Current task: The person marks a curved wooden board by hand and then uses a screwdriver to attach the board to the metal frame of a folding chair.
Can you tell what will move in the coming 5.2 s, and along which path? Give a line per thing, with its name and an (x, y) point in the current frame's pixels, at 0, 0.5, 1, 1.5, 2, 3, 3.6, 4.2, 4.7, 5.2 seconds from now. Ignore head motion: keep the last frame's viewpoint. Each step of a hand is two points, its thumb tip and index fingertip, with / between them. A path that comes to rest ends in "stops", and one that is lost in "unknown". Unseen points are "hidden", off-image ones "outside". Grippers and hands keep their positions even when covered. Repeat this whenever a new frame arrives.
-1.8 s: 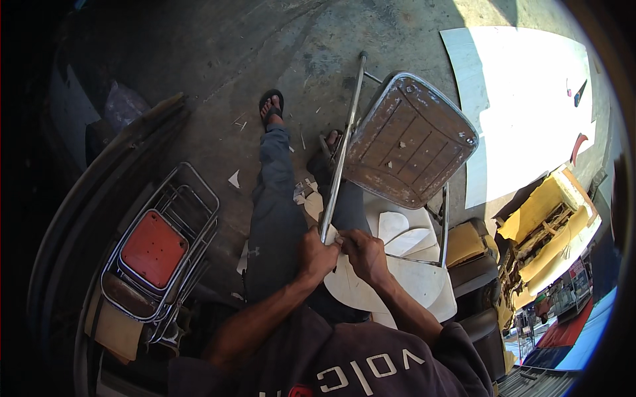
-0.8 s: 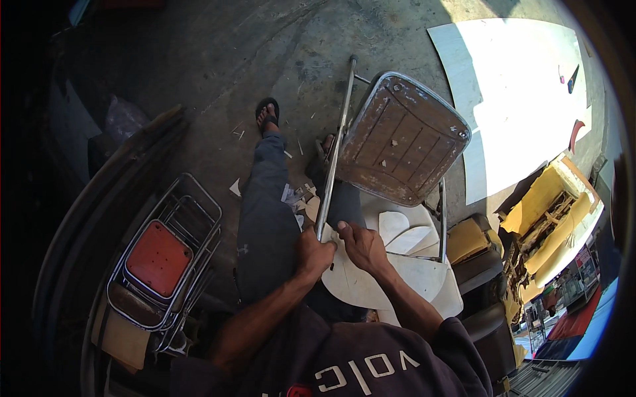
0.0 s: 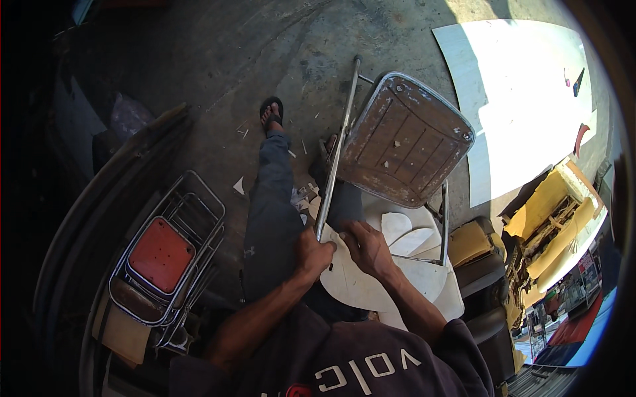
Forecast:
right hand: (344, 235)/(345, 229) (340, 239)/(340, 234) (341, 243)/(340, 235) (337, 240)/(337, 234) (333, 233)/(336, 233) (342, 241)/(338, 234) (338, 240)/(336, 231) (439, 271)/(448, 274) (443, 275)/(442, 278) (439, 273)/(442, 270)

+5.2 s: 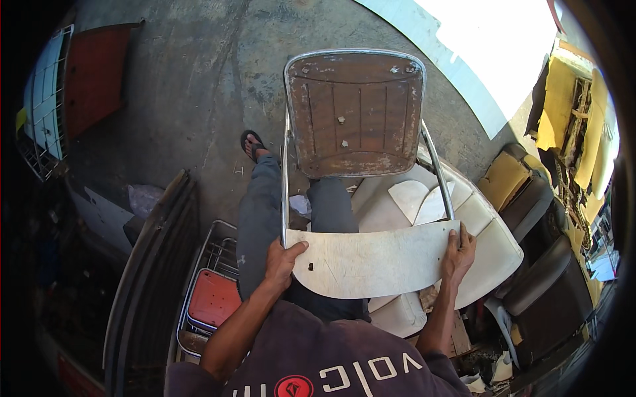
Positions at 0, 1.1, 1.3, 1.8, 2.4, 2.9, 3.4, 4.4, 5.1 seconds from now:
metal folding chair with worn brown seat: (354, 131) (352, 129) (350, 128) (353, 125) (368, 134) (370, 134) (370, 135) (370, 132) (376, 139)
left hand: (305, 244)/(303, 236) (300, 247)/(296, 238) (283, 226)/(273, 213) (371, 238)/(354, 236) (349, 217)/(334, 219) (300, 243)/(298, 229) (293, 238)/(299, 229) (296, 267)/(306, 227) (331, 290)/(369, 284)
right hand: (456, 230)/(462, 224) (446, 227)/(450, 225) (446, 226)/(450, 228) (446, 225)/(452, 229) (445, 218)/(449, 219) (447, 220)/(452, 215) (449, 229)/(459, 222) (445, 227)/(447, 218) (443, 225)/(452, 211)

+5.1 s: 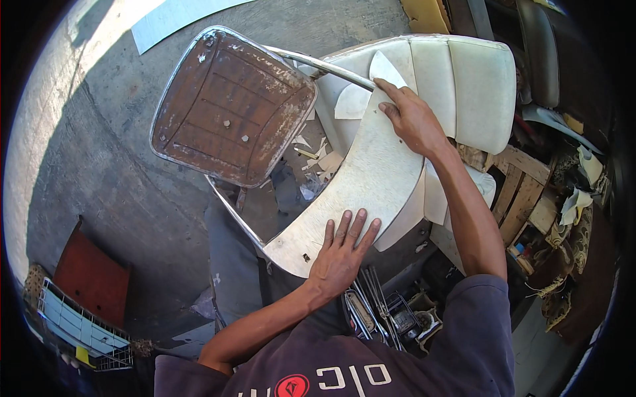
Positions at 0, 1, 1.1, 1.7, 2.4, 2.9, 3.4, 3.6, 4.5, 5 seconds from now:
metal folding chair with worn brown seat: (241, 117) (233, 122) (233, 123) (237, 124) (245, 124) (262, 122) (262, 119) (254, 122) (234, 126) (236, 121)
curved plywood backrest board: (363, 194) (357, 187) (358, 188) (360, 192) (366, 194) (377, 192) (377, 193) (370, 194) (359, 189) (364, 187)
left hand: (351, 254)/(375, 221) (373, 247)/(384, 211) (374, 247)/(385, 212) (378, 246)/(388, 211) (384, 246)/(390, 210) (390, 249)/(395, 210) (389, 249)/(394, 211) (386, 248)/(392, 211) (376, 247)/(384, 211) (366, 244)/(383, 209)
right hand: (383, 105)/(380, 84) (393, 110)/(398, 86) (394, 110)/(400, 85) (394, 108)/(403, 84) (398, 108)/(407, 84) (404, 106)/(418, 84) (405, 107)/(418, 84) (404, 108)/(415, 84) (395, 108)/(403, 87) (433, 113)/(440, 105)

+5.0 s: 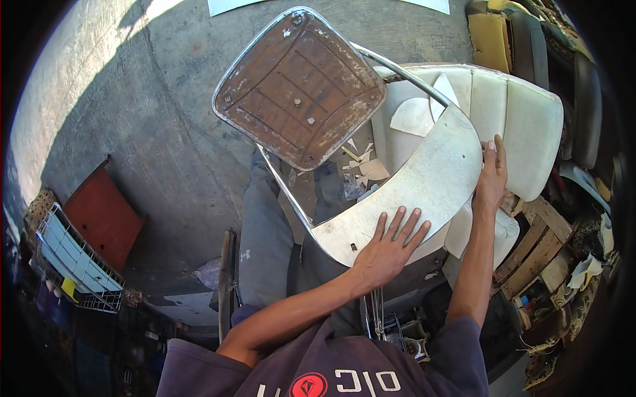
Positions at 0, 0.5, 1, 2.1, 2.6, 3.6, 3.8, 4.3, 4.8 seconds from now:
metal folding chair with worn brown seat: (306, 101) (313, 103) (311, 104) (361, 133) (339, 96) (321, 92) (318, 106) (315, 109) (308, 116)
curved plywood backrest board: (412, 196) (437, 195) (436, 193) (451, 106) (407, 12) outside outside outside outside
left hand: (400, 251)/(425, 220) (382, 249)/(414, 219) (381, 250)/(415, 220) (424, 176)/(442, 129) (455, 71)/(428, 20) outside (190, 79)/(189, 53) (178, 71)/(158, 70) (181, 82)/(167, 64)
right hand: (489, 143)/(494, 137) outside outside (410, 326)/(409, 318) (412, 136)/(438, 119) (470, 51)/(476, 38) (446, 25)/(450, 8) (431, 27)/(436, 10) (337, 96)/(339, 83)

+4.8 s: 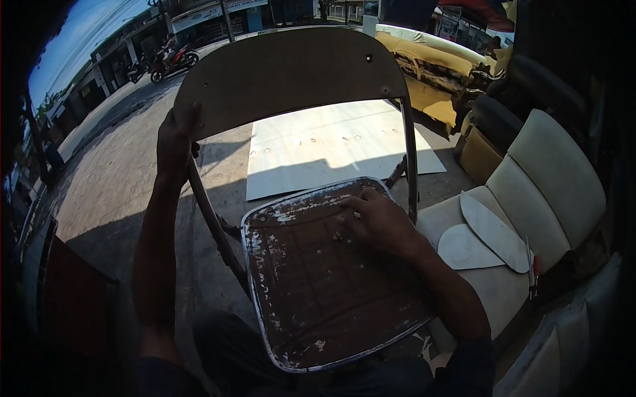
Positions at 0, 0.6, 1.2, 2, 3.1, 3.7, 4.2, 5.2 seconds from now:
metal folding chair with worn brown seat: (323, 253) (326, 249) (335, 250) (335, 250) (335, 250) (335, 250) (335, 250) (341, 246)
small metal fastener: hidden hidden (339, 206) (329, 213) (354, 148) (372, 56) hidden hidden
left hand: (198, 102)/(197, 112) (189, 113)/(161, 108) (335, 213)/(329, 200) (333, 216)/(338, 214) (349, 149)/(344, 147) (361, 57)/(364, 56) (355, 58)/(362, 54) (355, 53)/(363, 36)
right hand: (352, 209)/(350, 191) (354, 209)/(353, 201) (341, 202)/(338, 202) (342, 217)/(345, 212) (373, 187)/(372, 178) (371, 185)/(368, 179) (365, 187)/(363, 181) (433, 342)/(434, 338)

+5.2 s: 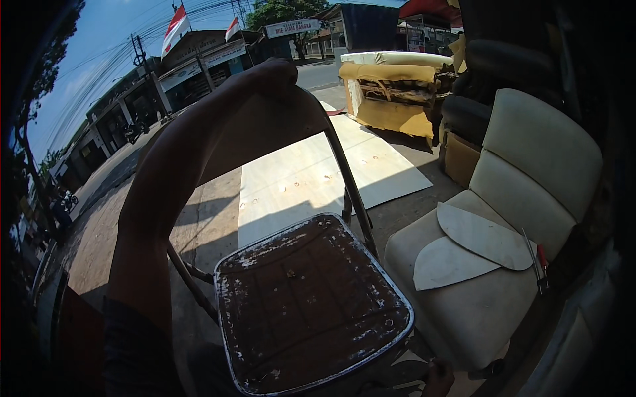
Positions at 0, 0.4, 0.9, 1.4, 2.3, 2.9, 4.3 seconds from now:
metal folding chair with worn brown seat: (303, 283) (305, 283) (306, 282) (304, 283) (308, 281) (306, 282) (253, 290)
curved plywood backrest board: (243, 129) (245, 129) (242, 127) (239, 128) (244, 130) (244, 133) (277, 165)
left hand: (288, 99)/(294, 80) (286, 95)/(289, 83) (284, 91)/(287, 83) (284, 90)/(291, 83) (287, 99)/(294, 87) (288, 103)/(291, 77) (312, 140)/(345, 91)
right hand: (432, 364)/(433, 360) (432, 353)/(432, 349) (433, 352)/(433, 349) (442, 353)/(441, 349) (443, 349)/(442, 345) (443, 294)/(442, 291) (329, 272)/(324, 271)

